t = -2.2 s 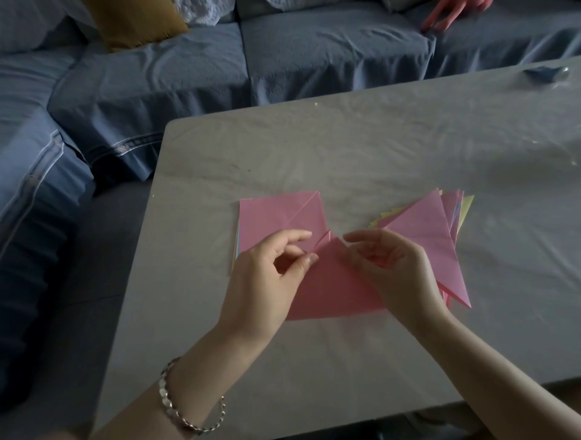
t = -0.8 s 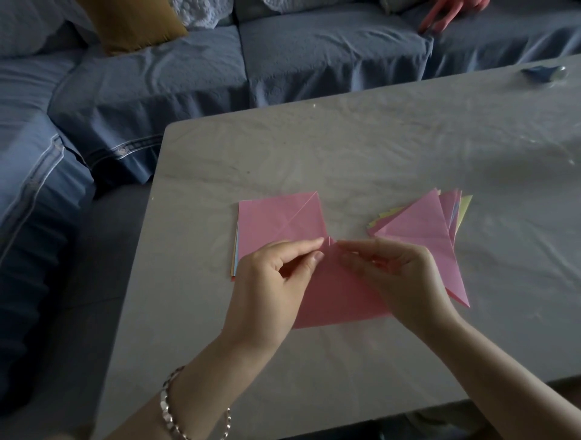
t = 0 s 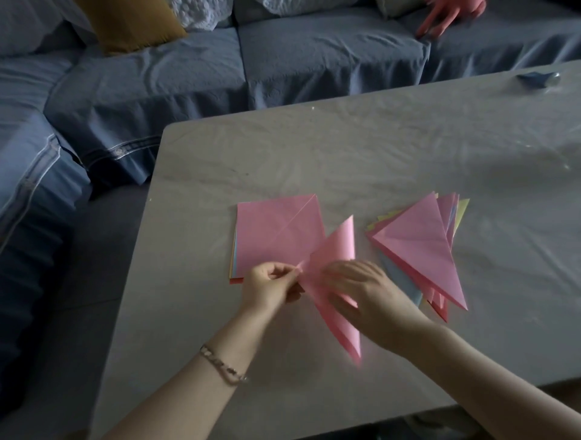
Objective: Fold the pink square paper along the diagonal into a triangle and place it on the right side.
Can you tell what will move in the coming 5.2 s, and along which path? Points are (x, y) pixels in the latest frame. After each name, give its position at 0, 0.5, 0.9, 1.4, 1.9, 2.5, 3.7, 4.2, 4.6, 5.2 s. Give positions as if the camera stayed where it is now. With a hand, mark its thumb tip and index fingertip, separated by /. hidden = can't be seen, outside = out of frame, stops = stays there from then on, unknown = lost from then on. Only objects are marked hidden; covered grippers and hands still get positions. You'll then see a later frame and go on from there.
pink square paper: (334, 283) (322, 282) (321, 285) (328, 286) (331, 290) (411, 241) (403, 245) stops
pink square paper: (277, 234) (277, 234) (277, 234) (277, 234) (277, 234) (277, 234) (288, 279) (293, 262) (322, 294) (330, 316)
left hand: (300, 272)/(300, 276) (291, 277)/(291, 280) (297, 272)/(291, 282) (290, 279)/(290, 281) (289, 277)/(289, 281) (272, 260)/(264, 251) (260, 262)/(244, 256) (263, 273)/(270, 260) (271, 311)/(292, 291) (326, 278)/(315, 271)
right hand: (327, 290)/(315, 278) (335, 265)/(330, 249) (340, 236)/(335, 228) (340, 308)/(343, 245) (347, 366)/(347, 281) (417, 247)/(409, 224) (342, 283)/(329, 273) (324, 297)/(318, 296) (335, 278)/(336, 274) (329, 276)/(330, 270)

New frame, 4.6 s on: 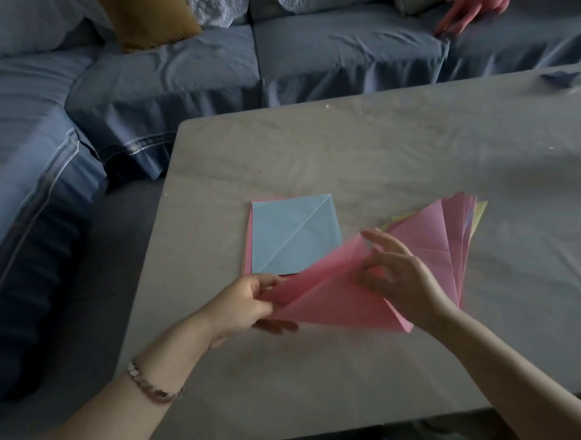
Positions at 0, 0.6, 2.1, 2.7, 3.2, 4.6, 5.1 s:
pink square paper: (340, 292) (350, 314) (356, 306) (353, 332) (333, 290) (333, 293) (334, 300)
left hand: (284, 308)/(305, 289) (341, 277)/(330, 269) (336, 273)/(340, 253) (343, 280)/(349, 275) (297, 272)/(296, 271) stops
right hand: (349, 278)/(350, 273) (344, 275)/(345, 269) (354, 264)/(358, 258) (344, 291)/(333, 278) (329, 307)/(323, 312) (342, 312)/(354, 256) (340, 385)/(340, 293)

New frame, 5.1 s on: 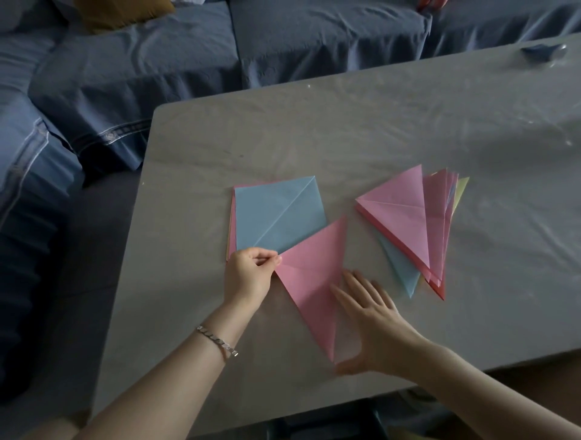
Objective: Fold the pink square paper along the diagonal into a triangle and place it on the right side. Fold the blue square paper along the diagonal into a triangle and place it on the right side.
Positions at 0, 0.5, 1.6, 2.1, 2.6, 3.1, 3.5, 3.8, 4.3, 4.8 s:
pink square paper: (315, 279) (330, 244) (405, 201) stops
blue square paper: (278, 215) (278, 215) (281, 214) (283, 221) (298, 271) (329, 259) (317, 276) (321, 269) (324, 272) (332, 272)
left hand: (278, 254)/(278, 254) (290, 230)/(289, 227) (275, 249)/(242, 225) (280, 249)/(279, 244) (279, 242)/(274, 247) (292, 277)/(302, 266) (292, 244)/(297, 253) (313, 245)/(315, 228) (314, 245)/(314, 231) (317, 243)/(319, 223)
right hand: (327, 363)/(325, 275) (342, 266)/(341, 247) (315, 234)/(317, 216) (316, 288)/(311, 233) (339, 293)/(329, 290) (358, 254)/(357, 255) (334, 251)/(338, 253) (333, 251)/(339, 247) (334, 243)/(337, 235) (338, 242)/(341, 232)

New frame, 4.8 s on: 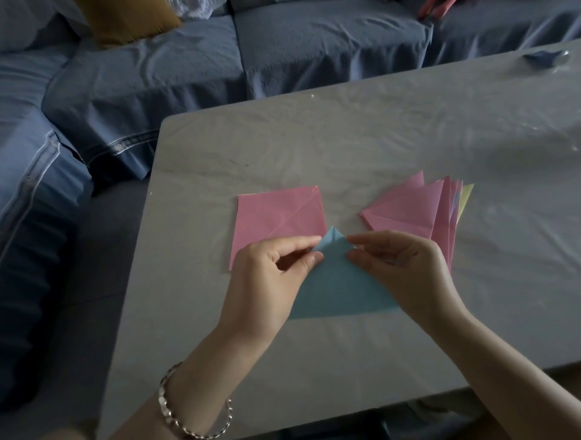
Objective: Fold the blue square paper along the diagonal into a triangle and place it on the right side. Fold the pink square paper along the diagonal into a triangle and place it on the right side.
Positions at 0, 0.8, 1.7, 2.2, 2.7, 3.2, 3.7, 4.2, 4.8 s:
blue square paper: hidden hidden (329, 275) (324, 268) (324, 274) (332, 278) (324, 272) (409, 229) (398, 225)
pink square paper: (278, 216) (278, 216) (278, 216) (278, 216) (278, 216) (278, 216) (278, 216) (278, 216) (272, 226)
left hand: (322, 252)/(324, 232) (321, 256)/(328, 244) (293, 263)/(294, 262) (292, 262)/(294, 262) (292, 263)/(294, 263) (291, 261)/(293, 262) (286, 253)/(288, 253) (259, 245)/(229, 232) (256, 250)/(253, 261)
right hand: (343, 250)/(346, 241) (342, 253)/(345, 244) (336, 310)/(329, 313) (348, 268)/(353, 271) (342, 247)/(349, 221) (336, 337)/(353, 254) (326, 304)/(326, 266) (418, 228)/(418, 210) (302, 278)/(299, 240)

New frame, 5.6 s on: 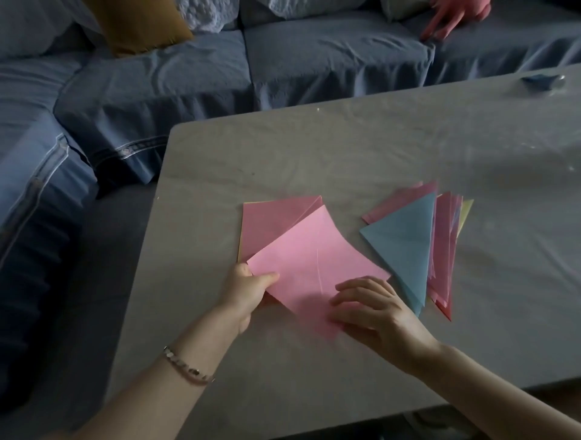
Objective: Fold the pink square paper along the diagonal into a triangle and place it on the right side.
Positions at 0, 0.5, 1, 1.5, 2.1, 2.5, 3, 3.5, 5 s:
pink square paper: (316, 268) (323, 271) (327, 296) (340, 292) (348, 291) (344, 293) (332, 316) (330, 275) (328, 281)
left hand: (285, 274)/(281, 266) (277, 315)/(294, 290) (301, 284)/(307, 274) (327, 266)/(333, 253) (335, 265)/(341, 243) (332, 265)/(337, 245) (330, 270)/(335, 258) (302, 259)/(300, 258) (295, 266)/(296, 265)
right hand: (332, 320)/(325, 310) (350, 269)/(351, 266) (339, 276)/(337, 275) (340, 262)/(348, 261) (349, 259)/(355, 247) (348, 259)/(351, 249) (337, 276)/(332, 265) (327, 302)/(318, 300) (332, 302)/(347, 245)

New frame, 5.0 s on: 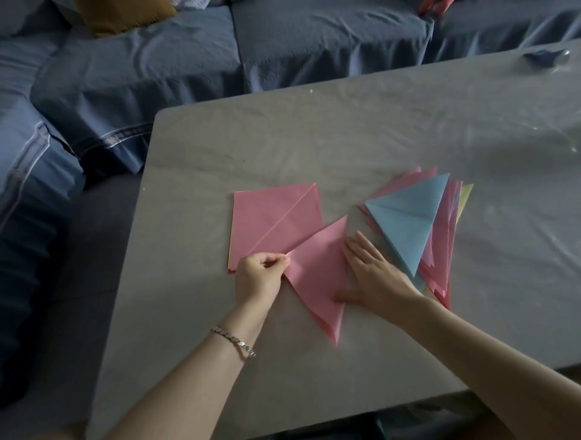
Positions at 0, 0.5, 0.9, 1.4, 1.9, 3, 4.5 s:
pink square paper: (322, 272) (320, 273) (380, 232) (408, 231) stops
pink square paper: (274, 220) (274, 220) (274, 220) (277, 226) (268, 230) (278, 257) (268, 288)
yellow square paper: hidden hidden hidden hidden (294, 187) (235, 250) (301, 231)
left hand: (288, 257)/(289, 256) (283, 253)/(286, 253) (281, 249)/(278, 242) (258, 255)/(230, 236) (249, 254)/(238, 253) (263, 274)/(262, 278) (245, 259)/(245, 266)
right hand: (327, 294)/(342, 234) (323, 341)/(327, 267) (390, 239)/(383, 221) (322, 253)/(323, 237) (301, 281)/(295, 252) (277, 297)/(272, 291) (304, 322)/(307, 318)

